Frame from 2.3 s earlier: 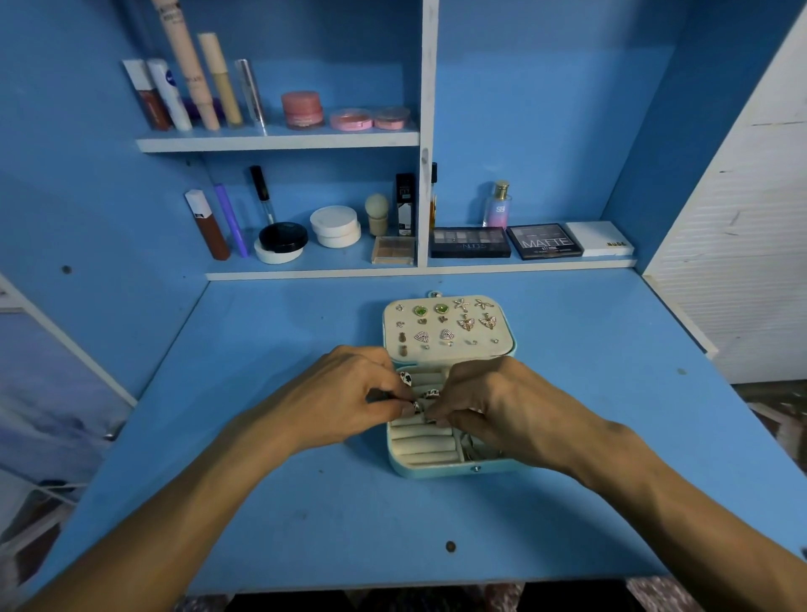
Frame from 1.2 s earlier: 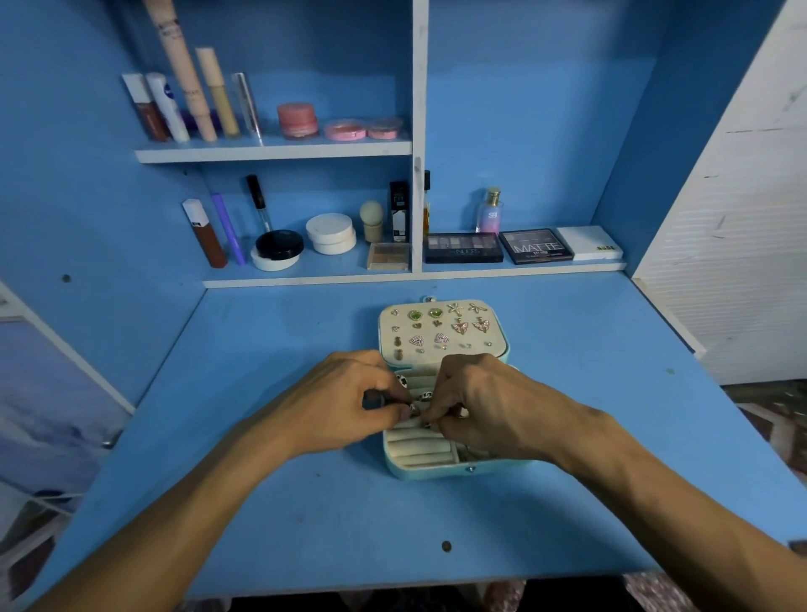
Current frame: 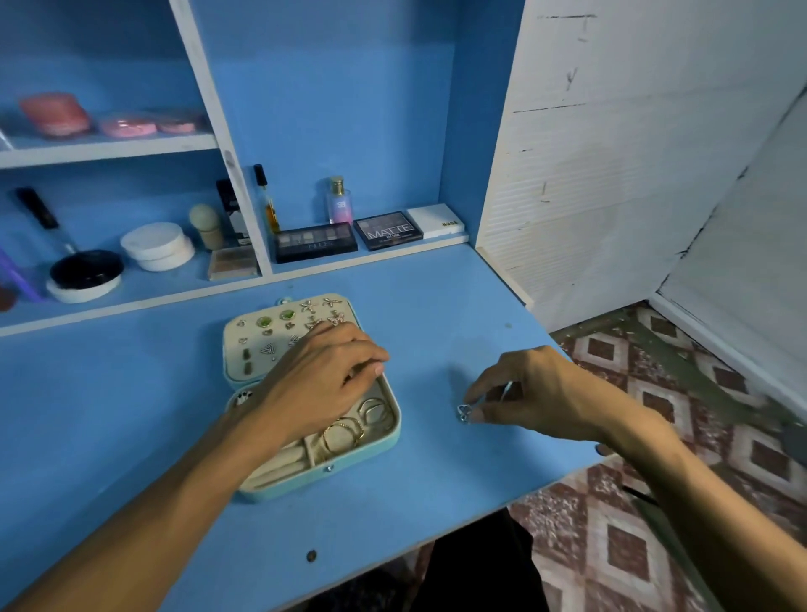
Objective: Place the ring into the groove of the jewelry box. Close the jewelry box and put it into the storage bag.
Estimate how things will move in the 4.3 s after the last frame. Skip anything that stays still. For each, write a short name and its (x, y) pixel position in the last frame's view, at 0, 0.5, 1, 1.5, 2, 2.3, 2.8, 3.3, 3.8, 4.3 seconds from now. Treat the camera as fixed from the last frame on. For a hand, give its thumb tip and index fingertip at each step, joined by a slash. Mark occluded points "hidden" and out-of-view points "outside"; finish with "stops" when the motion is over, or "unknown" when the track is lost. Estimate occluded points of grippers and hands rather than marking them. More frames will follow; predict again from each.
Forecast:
mint green jewelry box: (309, 401) (309, 401) (309, 401) (309, 401) (309, 401) (309, 401) (309, 401) (322, 394) (308, 366) (306, 366)
large ornate silver ring: (464, 413) (411, 390) (228, 436) (195, 478) (183, 479) (179, 478) (170, 436) stops
left hand: (379, 361)/(387, 355) (351, 360)/(364, 354) (212, 402)/(232, 388) (225, 413)/(234, 401) (225, 413)/(232, 400) (228, 412)/(232, 400) (218, 383)/(221, 373) (224, 359)/(238, 368) (231, 324)/(225, 319) (239, 329)/(231, 311)
right hand: (472, 418)/(466, 405) (422, 391)/(424, 395) (284, 416)/(264, 415) (262, 436)/(233, 450) (254, 442)/(232, 449) (257, 441)/(232, 449) (286, 368)/(272, 369) (353, 308)/(365, 339) (338, 293)/(345, 288) (289, 331)/(344, 275)

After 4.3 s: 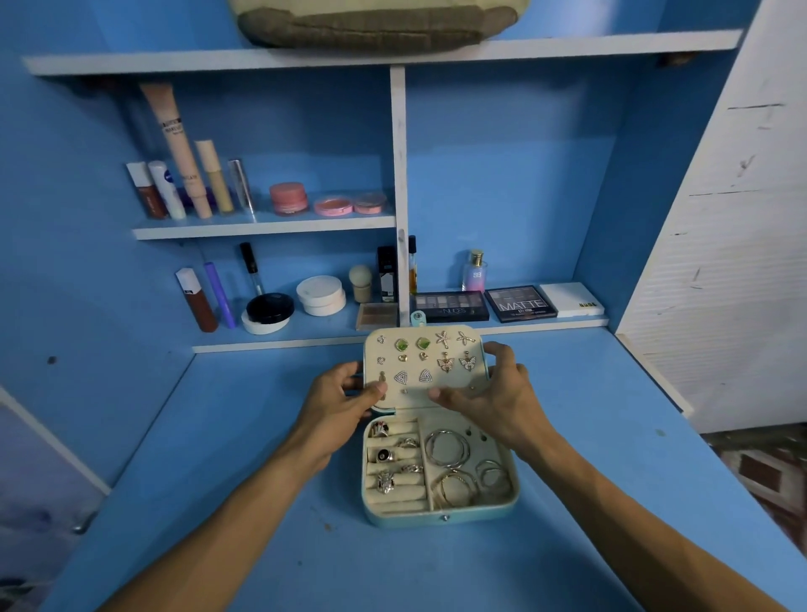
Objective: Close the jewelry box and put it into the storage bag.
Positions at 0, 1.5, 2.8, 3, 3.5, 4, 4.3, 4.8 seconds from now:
mint green jewelry box: (435, 432) (436, 431) (438, 464) (438, 467) (442, 477) (439, 469) stops
left hand: (383, 384)/(377, 365) (360, 385)/(363, 365) (352, 481)/(363, 432) (344, 488)/(368, 441) (417, 488)/(435, 451) (422, 503)/(431, 452) (423, 505)/(431, 452) (439, 521)/(434, 458)
right hand: (430, 396)/(482, 348) (511, 345)/(488, 364) (518, 467)/(510, 441) (518, 471)/(513, 444) (486, 504)/(459, 478) (447, 532)/(444, 484) (447, 528)/(443, 485) (451, 518)/(453, 492)

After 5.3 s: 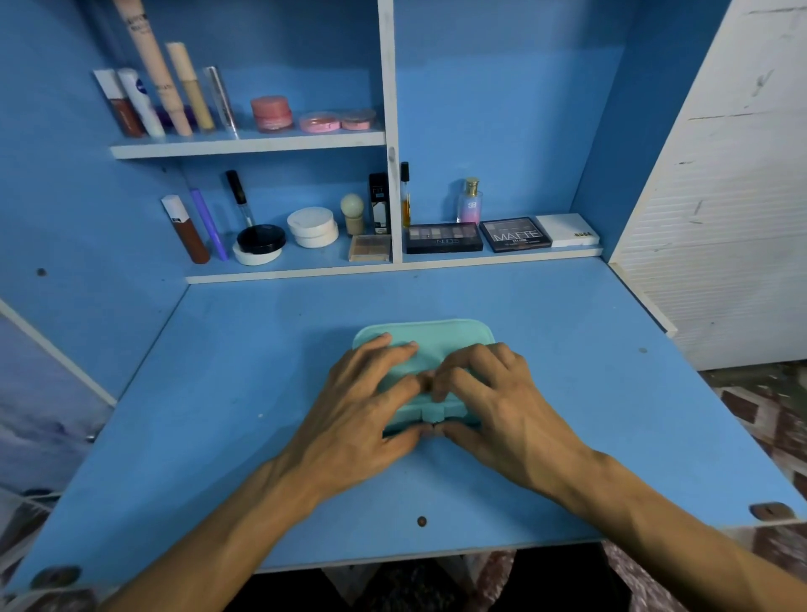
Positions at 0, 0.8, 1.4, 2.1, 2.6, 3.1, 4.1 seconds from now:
beige canvas storage bag: outside outside outside outside outside outside (264, 249)
left hand: (426, 424)/(426, 377) (426, 423)/(422, 375) (411, 284)/(413, 252) outside outside outside (164, 242)/(169, 197)
right hand: (434, 423)/(437, 393) (444, 422)/(435, 385) (449, 262)/(440, 253) outside outside outside (407, 239)/(409, 246)

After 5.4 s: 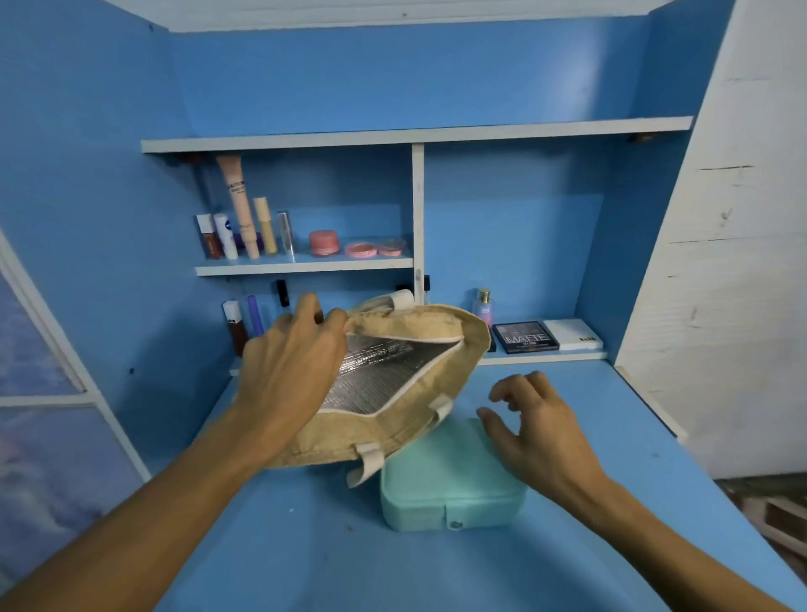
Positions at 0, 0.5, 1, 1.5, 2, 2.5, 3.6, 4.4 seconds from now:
mint green jewelry box: (451, 477) (455, 481) (560, 467) (477, 433) (434, 414) (419, 424) hidden (410, 426)
beige canvas storage bag: (366, 389) (370, 399) (369, 413) (386, 429) (392, 421) (365, 414) (366, 436) (361, 430)
left hand: (330, 341)/(320, 339) (351, 354)/(336, 351) (378, 368)/(363, 372) (437, 378)/(425, 390) (442, 369)/(438, 391) (424, 368)/(406, 406) (424, 431)/(420, 408) (403, 408)/(403, 394)
right hand: (481, 413)/(490, 397) (471, 479)/(508, 438) (608, 445)/(595, 431) (506, 415)/(529, 409) (430, 372)/(444, 392) (439, 460)/(438, 404) (367, 545)/(365, 527) (346, 512)/(348, 514)

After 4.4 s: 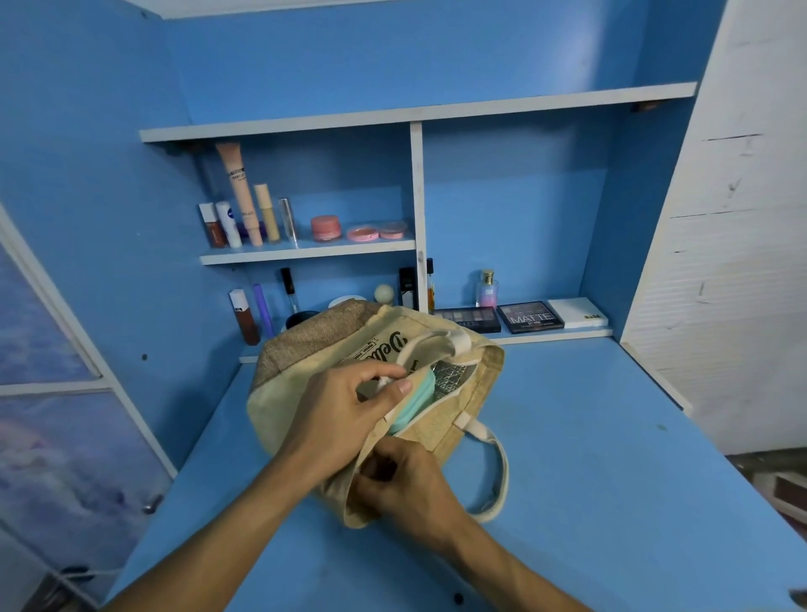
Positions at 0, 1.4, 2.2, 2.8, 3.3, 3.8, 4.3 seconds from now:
beige canvas storage bag: (366, 404) (390, 366) (386, 385) (366, 386) (371, 365) (414, 396) (463, 376)
left hand: (407, 382)/(406, 370) (398, 430)/(368, 372) (363, 428)/(362, 439) (454, 441)/(431, 360) (345, 396)/(371, 376) (437, 281)/(440, 288) (361, 274)/(339, 266)
right hand: (355, 483)/(357, 485) (430, 375)/(438, 385) (456, 406)/(445, 406) (482, 361)/(473, 352) (507, 327)/(498, 321) (493, 362)/(454, 337) (541, 345)/(542, 327)

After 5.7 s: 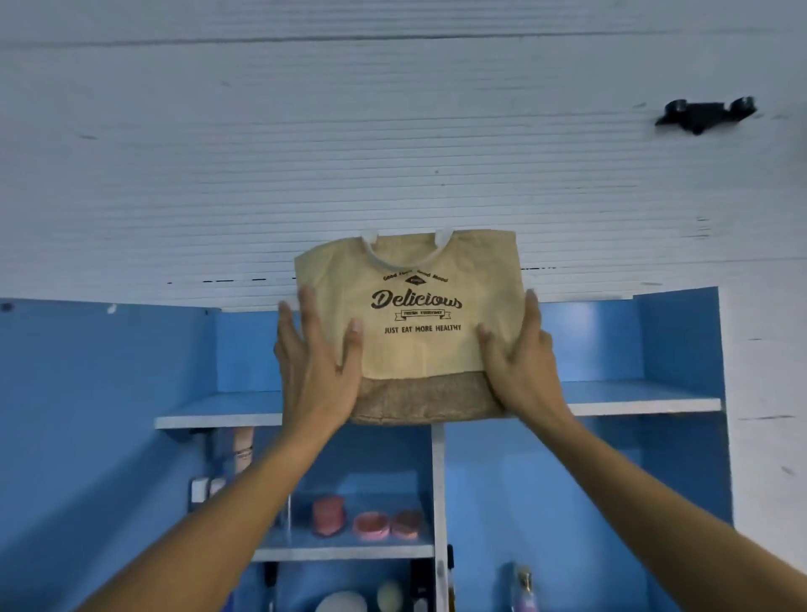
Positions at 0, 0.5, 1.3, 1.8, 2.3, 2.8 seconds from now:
left hand: (354, 319)/(302, 285) (390, 341)/(357, 294) (392, 367)/(357, 317) (387, 366)/(356, 317) (385, 366)/(341, 312) (382, 366)/(339, 311)
right hand: (482, 325)/(532, 291) (452, 336)/(489, 302) (465, 361)/(489, 330) stops

